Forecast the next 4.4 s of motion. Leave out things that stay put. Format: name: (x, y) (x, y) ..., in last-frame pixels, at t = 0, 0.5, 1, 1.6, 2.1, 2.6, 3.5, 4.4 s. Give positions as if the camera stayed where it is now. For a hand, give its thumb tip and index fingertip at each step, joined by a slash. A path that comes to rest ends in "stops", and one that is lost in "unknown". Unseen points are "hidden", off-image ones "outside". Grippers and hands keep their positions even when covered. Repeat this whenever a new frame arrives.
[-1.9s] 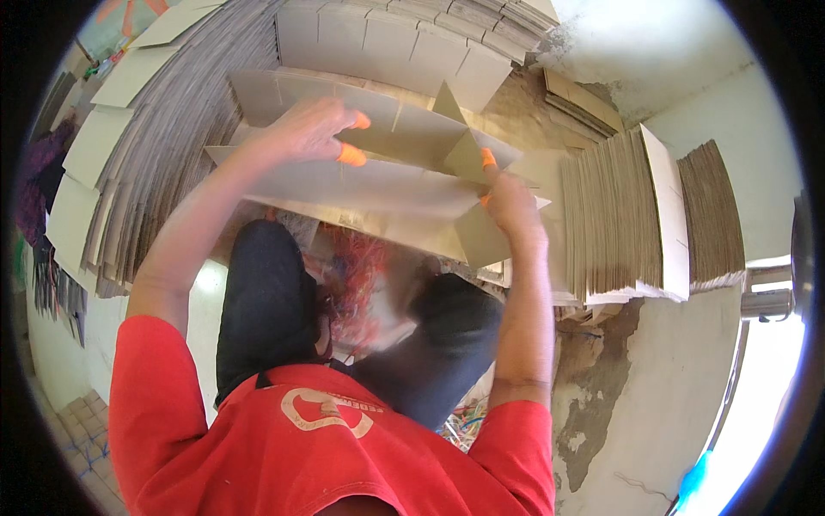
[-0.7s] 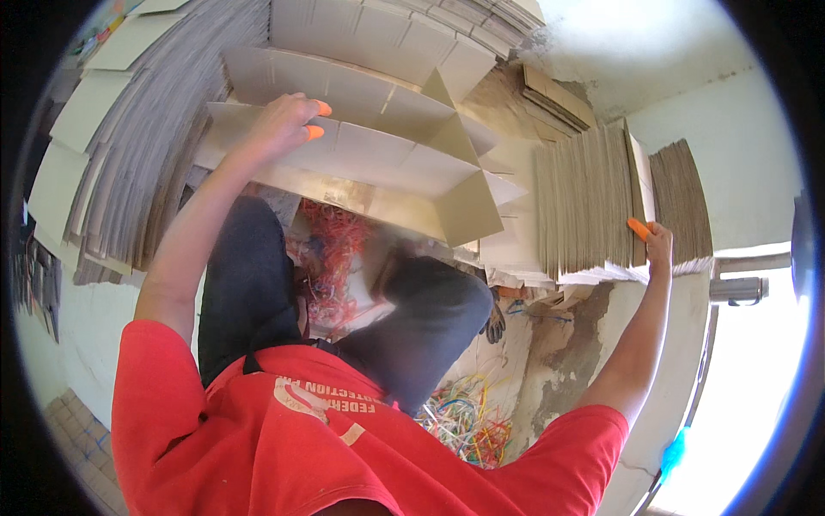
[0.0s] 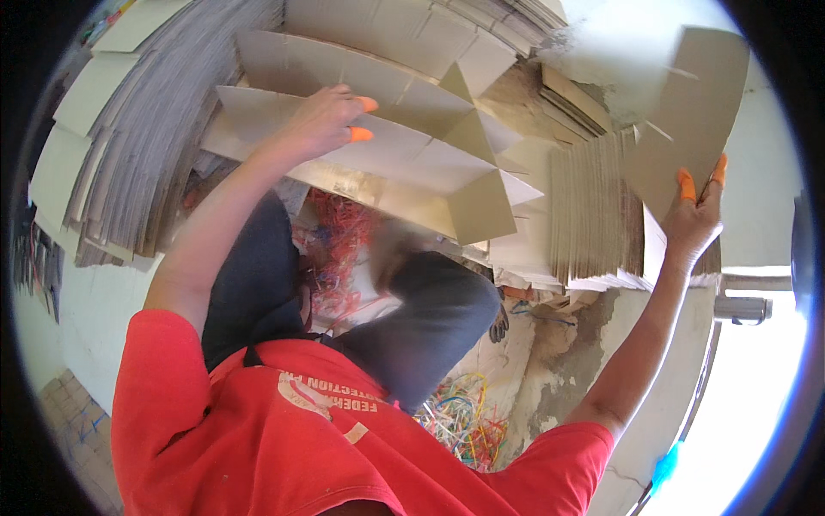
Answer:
cardboard divider grid: (374, 132) (355, 119) (351, 117) (353, 114) (354, 126) (362, 132) (390, 137) (346, 129)
short slotted cardboard sheet: (690, 123) (480, 99) (478, 91) (430, 105) (431, 113) (442, 130) (434, 150) (414, 209)
short slotted cardboard sheet: hidden hidden hidden hidden hidden (649, 207) (654, 190) (405, 85)
left hand: (362, 132)/(372, 105) (380, 141)/(387, 131) (382, 138)/(389, 131) (392, 141)/(397, 132) (390, 136)/(397, 128) (391, 147)/(397, 141) (418, 173)/(451, 133) (334, 131)/(337, 123)
right hand: (690, 170)/(718, 152) (536, 136)/(558, 83) (533, 125)/(546, 73) (479, 133)/(477, 84) (466, 142)/(464, 80) (474, 156)/(467, 104) (639, 237)/(652, 240) (485, 117)/(505, 62)

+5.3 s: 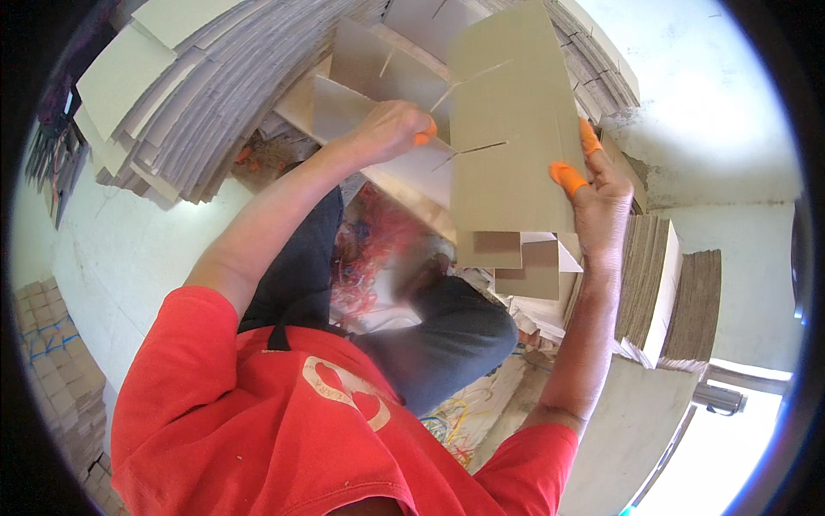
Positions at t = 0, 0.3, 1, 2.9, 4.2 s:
cardboard divider grid: (425, 142) (425, 142) (437, 149) (448, 146) (424, 120)
short slotted cardboard sheet: (513, 126) (511, 124) (462, 141) (433, 166) (433, 166)
short slotted cardboard sheet: hidden hidden (664, 291) (600, 131) (397, 75)
left hand: (423, 138)/(427, 131) (423, 138)/(427, 132) (428, 134)/(433, 127) (361, 102)/(368, 81) (375, 98)/(380, 87)
right hand: (559, 164)/(582, 121) (553, 167)/(578, 121) (469, 183)/(473, 136) (645, 188)/(660, 163) (430, 86)/(437, 59)

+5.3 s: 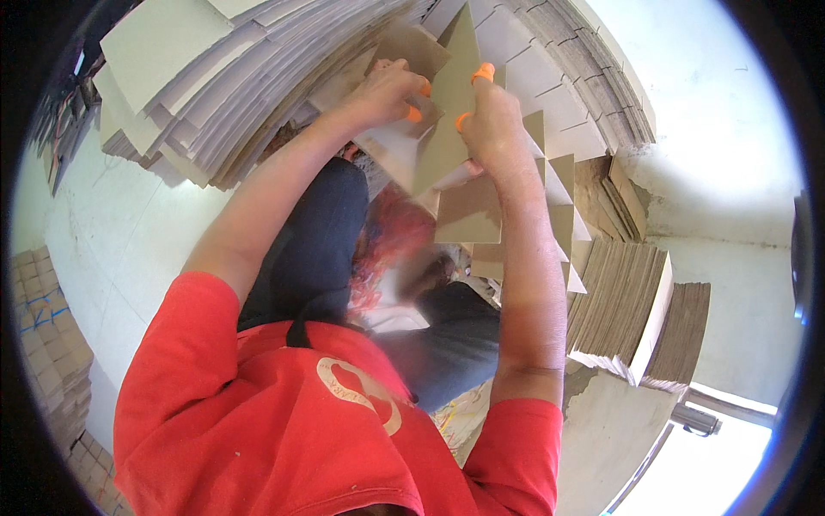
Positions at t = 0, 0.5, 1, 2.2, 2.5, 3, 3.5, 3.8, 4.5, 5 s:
cardboard divider grid: (470, 155) (468, 157) (477, 149) (525, 165) outside outside outside stops
short slotted cardboard sheet: (450, 110) (448, 112) (434, 113) hidden hidden hidden hidden hidden hidden hidden
short slotted cardboard sheet: hidden hidden hidden (657, 322) (657, 322) (657, 322) (657, 322) (655, 320) (616, 182) (548, 138)
left hand: (409, 105)/(421, 94) (406, 110)/(415, 100) (407, 110)/(423, 87) (523, 124)/(522, 121) outside outside outside (361, 148)/(361, 124) (452, 171)/(453, 147) (496, 103)/(491, 100)
right hand: (472, 112)/(474, 78) (467, 121)/(475, 92) (423, 153)/(450, 131) (527, 240)/(540, 232) (604, 277)/(636, 280) (476, 306)/(463, 295) (607, 339)/(607, 339) (631, 334)/(640, 346) (623, 246)/(639, 231) (567, 193)/(593, 175)

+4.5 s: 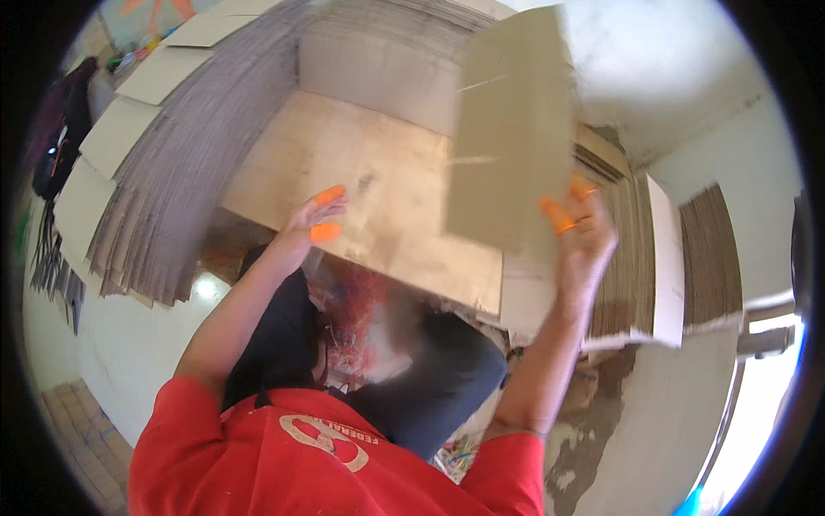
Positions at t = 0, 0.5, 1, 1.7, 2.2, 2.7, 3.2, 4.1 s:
short slotted cardboard sheet: (512, 135) (433, 131) (558, 125) (538, 102) (544, 116) (533, 121) (533, 134) (517, 114)
long slotted cardboard strip: (393, 84) (405, 86) (414, 88) (397, 99) (399, 119) (413, 114) (443, 154) (444, 173)
long slotted cardboard strip: hidden hidden hidden (431, 73) (431, 73) (431, 73) (431, 73) (409, 87)
left hand: (332, 220)/(340, 194) (371, 128)/(369, 128) (442, 88)/(455, 69) (444, 114)/(451, 115) (446, 118)/(452, 118) (460, 127)/(467, 126) (484, 152)/(487, 138) (444, 85)/(452, 77)
right hand: (561, 205)/(573, 175) (473, 180)/(497, 144) (550, 177)/(588, 161) (533, 167)/(568, 142) (538, 175)/(574, 149) (538, 178)/(566, 149) (521, 180)/(540, 165) (514, 178)/(533, 155)

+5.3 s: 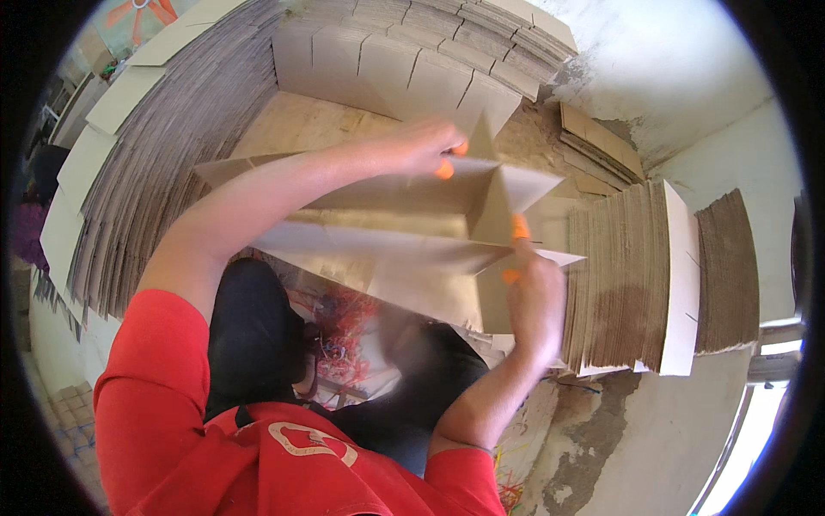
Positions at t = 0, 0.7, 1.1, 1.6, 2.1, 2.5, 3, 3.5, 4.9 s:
short slotted cardboard sheet: (494, 219) (472, 259) (458, 269) (434, 262) (462, 332) (462, 332) (462, 332) (462, 332) (468, 296)
long slotted cardboard strip: (393, 248) (370, 243) (365, 240) (359, 243) (351, 240) (345, 235) (345, 235) (337, 235) (373, 241)
long slotted cardboard strip: (380, 184) (352, 188) (348, 182) (341, 186) (339, 179) (333, 190) (336, 167) (326, 166) (363, 178)
short slotted cardboard sheet: (681, 277) (683, 276) (682, 253) (630, 166) (476, 192) (465, 195) (441, 184) (430, 195) (415, 239)
short slotted cardboard sheet: hidden hidden hidden hidden (675, 297) (675, 297) (675, 297) (675, 297) (689, 272)
left hand: (450, 169)/(456, 147) (307, 228)/(306, 215) (295, 224)/(300, 198) (314, 230)/(322, 199) (338, 227)/(337, 216) (359, 187)/(358, 160) (363, 147)/(366, 140) (374, 218)/(378, 202) (344, 239)/(354, 194)
right hand: (521, 269)/(523, 219) (654, 317)/(671, 321) (670, 321)/(670, 322) (671, 274)/(712, 212) (540, 275)/(572, 191) (533, 272)/(554, 185) (499, 239)/(503, 168) (475, 249)/(474, 182) (684, 323)/(691, 308)

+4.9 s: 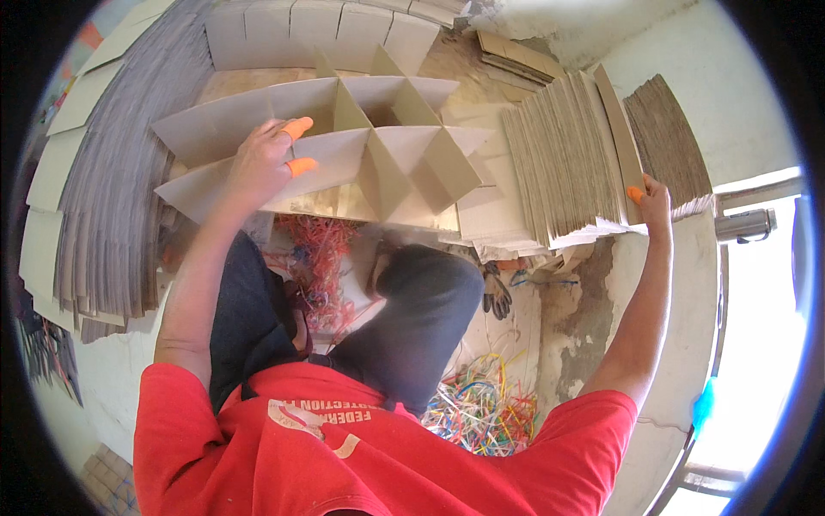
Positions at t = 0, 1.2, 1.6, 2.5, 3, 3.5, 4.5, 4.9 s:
short slotted cardboard sheet: (425, 135) (304, 212) (304, 212) (304, 212) (399, 130) (423, 141) (258, 247) (258, 247)
long slotted cardboard strip: (329, 161) (284, 176) (281, 173) (301, 162) (316, 163) (316, 162) (249, 190) (242, 193)
long slotted cardboard strip: (309, 110) (242, 117) (242, 117) (242, 117) (302, 108) (305, 107) (195, 128) (195, 128)
short slotted cardboard sheet: (367, 139) (364, 196) (364, 196) (364, 196) (358, 134) (361, 139) (346, 192) (346, 192)
short slotted cardboard sheet: (619, 135) (294, 94) (282, 119) (282, 147) (289, 146) (288, 145) (298, 209) (298, 209)
short slotted cardboard sheet: hidden (587, 147) (587, 147) (587, 147) (616, 136) (613, 147) (143, 155) (152, 173)
left hand: (304, 163)/(305, 122) (269, 156)/(275, 149) (276, 151)/(279, 145) (275, 153)/(276, 136) (233, 173)/(231, 134) (226, 175)/(224, 141) (219, 166)/(217, 161) (222, 163)/(219, 155)
right hand: (630, 182)/(632, 169) (361, 91)/(359, 44) (329, 119)/(321, 82) (324, 192)/(322, 119) (602, 180)/(622, 176) (598, 176)/(603, 181) (265, 85)/(262, 42) (241, 120)/(237, 89)

